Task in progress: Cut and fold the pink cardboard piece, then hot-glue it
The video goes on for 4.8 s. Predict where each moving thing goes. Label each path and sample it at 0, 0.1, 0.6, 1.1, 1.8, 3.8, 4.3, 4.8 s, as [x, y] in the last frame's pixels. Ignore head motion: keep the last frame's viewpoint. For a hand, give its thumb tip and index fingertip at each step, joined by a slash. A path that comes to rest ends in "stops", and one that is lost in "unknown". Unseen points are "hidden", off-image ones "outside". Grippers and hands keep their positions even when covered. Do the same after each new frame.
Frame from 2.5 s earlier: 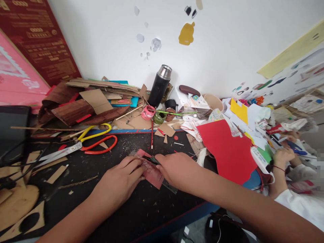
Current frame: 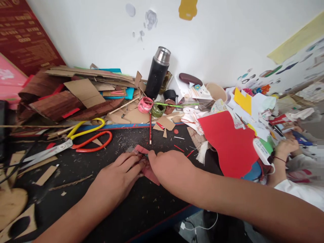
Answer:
dark green utility knife: [147, 158] [146, 157] [153, 154] [150, 156] [151, 155] [145, 155] [152, 154] [148, 155]
right hand: [151, 166]/[151, 158] [152, 166]/[152, 159] [160, 161]/[159, 157] [158, 163]/[154, 157] [158, 161]/[156, 156] [155, 167]/[152, 161] [158, 161]/[158, 157] [156, 162]/[154, 157]

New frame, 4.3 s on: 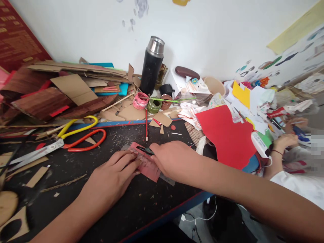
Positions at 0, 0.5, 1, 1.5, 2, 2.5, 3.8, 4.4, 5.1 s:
pink cardboard piece with brown back: [145, 163] [144, 163] [143, 164] [144, 164] [144, 164] [143, 163] [146, 161] [140, 163] [133, 169]
clear plastic ruler: [148, 165] [147, 164] [145, 163] [147, 166] [147, 165] [143, 161] [153, 179] [147, 172] [135, 175]
dark green utility knife: [148, 151] [145, 152] [141, 153] [145, 153] [144, 152] [141, 153] [158, 137] [163, 138] [171, 144]
left hand: [137, 169]/[141, 161] [137, 169]/[141, 161] [137, 169]/[141, 161] [138, 169]/[141, 162] [138, 170]/[142, 161] [137, 169]/[142, 161] [137, 169]/[139, 161] [123, 157]/[125, 147] [122, 158]/[117, 159]
right hand: [155, 158]/[155, 154] [153, 159]/[151, 154] [148, 162]/[146, 154] [152, 161]/[151, 154] [150, 160]/[150, 152] [144, 164]/[146, 154] [160, 141]/[156, 137] [155, 137]/[152, 133] [136, 173]/[139, 154]

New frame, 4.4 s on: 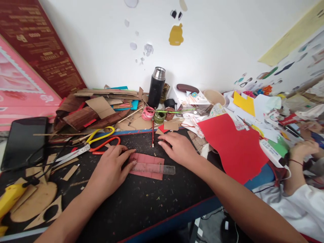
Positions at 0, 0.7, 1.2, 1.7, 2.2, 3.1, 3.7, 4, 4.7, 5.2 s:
pink cardboard piece with brown back: [147, 165] [141, 170] [116, 149] [122, 142] [131, 135] [136, 139] [133, 134] [142, 140] [139, 142] [107, 127]
clear plastic ruler: [152, 168] [144, 170] [134, 158] [146, 165] stops
dark green utility knife: [167, 143] [173, 149] stops
left hand: [133, 159]/[135, 151] [132, 160]/[129, 161] [103, 140]/[98, 139] [105, 136]/[99, 137] [124, 149]/[124, 145] [130, 155]/[127, 152] [116, 154]/[116, 150] [117, 153]/[120, 146] [123, 148]/[121, 154] [103, 140]/[99, 142]
right hand: [160, 142]/[157, 140] [144, 174]/[147, 158] [145, 159]/[146, 153] [141, 144]/[141, 148] [142, 128]/[145, 142] [134, 147]/[142, 157] [138, 144]/[136, 154] [137, 143]/[136, 151] [133, 147]/[136, 156] [132, 149]/[131, 150]

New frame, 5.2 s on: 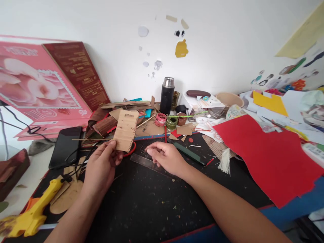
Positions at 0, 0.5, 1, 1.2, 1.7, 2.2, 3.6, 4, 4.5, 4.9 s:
pink cardboard piece with brown back: [126, 130] [142, 140] [152, 149] [151, 147] [152, 147] [152, 147] stops
dark green utility knife: [188, 153] [188, 153] [180, 146] [181, 148] [181, 171] [178, 165] [162, 151] stops
left hand: [121, 141]/[119, 144] [133, 145]/[132, 149] [145, 153]/[144, 145] [143, 151]/[142, 145] [147, 162]/[145, 147] [146, 161]/[147, 156] [140, 160]/[147, 157] stops
right hand: [146, 151]/[145, 153] [167, 158]/[168, 150] [182, 152]/[183, 146] [182, 152]/[184, 153] [173, 159]/[181, 167] [173, 154]/[176, 165] [166, 159]/[164, 155] [165, 159]/[164, 155] [167, 159]/[168, 158] [169, 160]/[171, 159]

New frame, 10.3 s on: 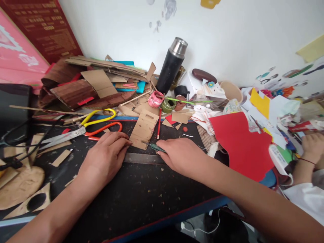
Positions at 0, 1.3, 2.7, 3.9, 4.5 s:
pink cardboard piece with brown back: [144, 130] [133, 128] [146, 125] [146, 125] [147, 122]
clear plastic ruler: [147, 159] [147, 159] [150, 150] [153, 146] [153, 143]
dark green utility knife: [157, 148] [179, 152] [176, 149] stops
left hand: [129, 144]/[132, 145] [131, 141]/[122, 144] [129, 158]/[132, 147] [128, 147]/[141, 137] [132, 144]/[139, 136]
right hand: [161, 152]/[163, 152] [174, 146]/[172, 149] [172, 147]/[169, 149] stops

